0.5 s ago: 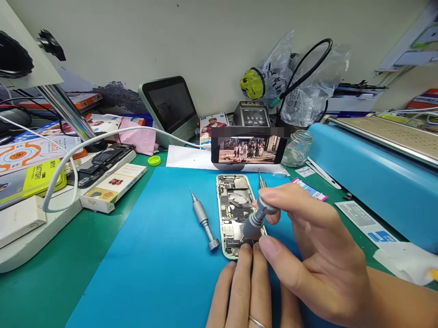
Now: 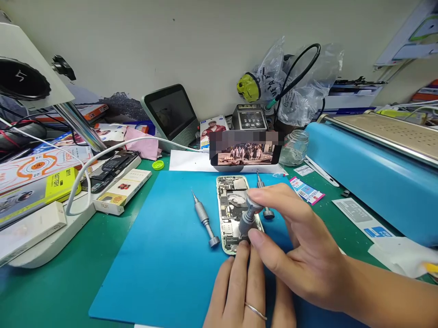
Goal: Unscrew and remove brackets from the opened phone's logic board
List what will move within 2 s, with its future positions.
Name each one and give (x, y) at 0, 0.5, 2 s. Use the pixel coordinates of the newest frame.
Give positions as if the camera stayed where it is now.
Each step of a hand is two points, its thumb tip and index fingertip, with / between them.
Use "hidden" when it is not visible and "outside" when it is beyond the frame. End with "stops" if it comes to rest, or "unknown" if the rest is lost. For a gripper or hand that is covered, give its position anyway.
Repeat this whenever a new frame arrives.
right hand: (259, 228)/(249, 197) (254, 229)/(247, 197) (248, 230)/(256, 184)

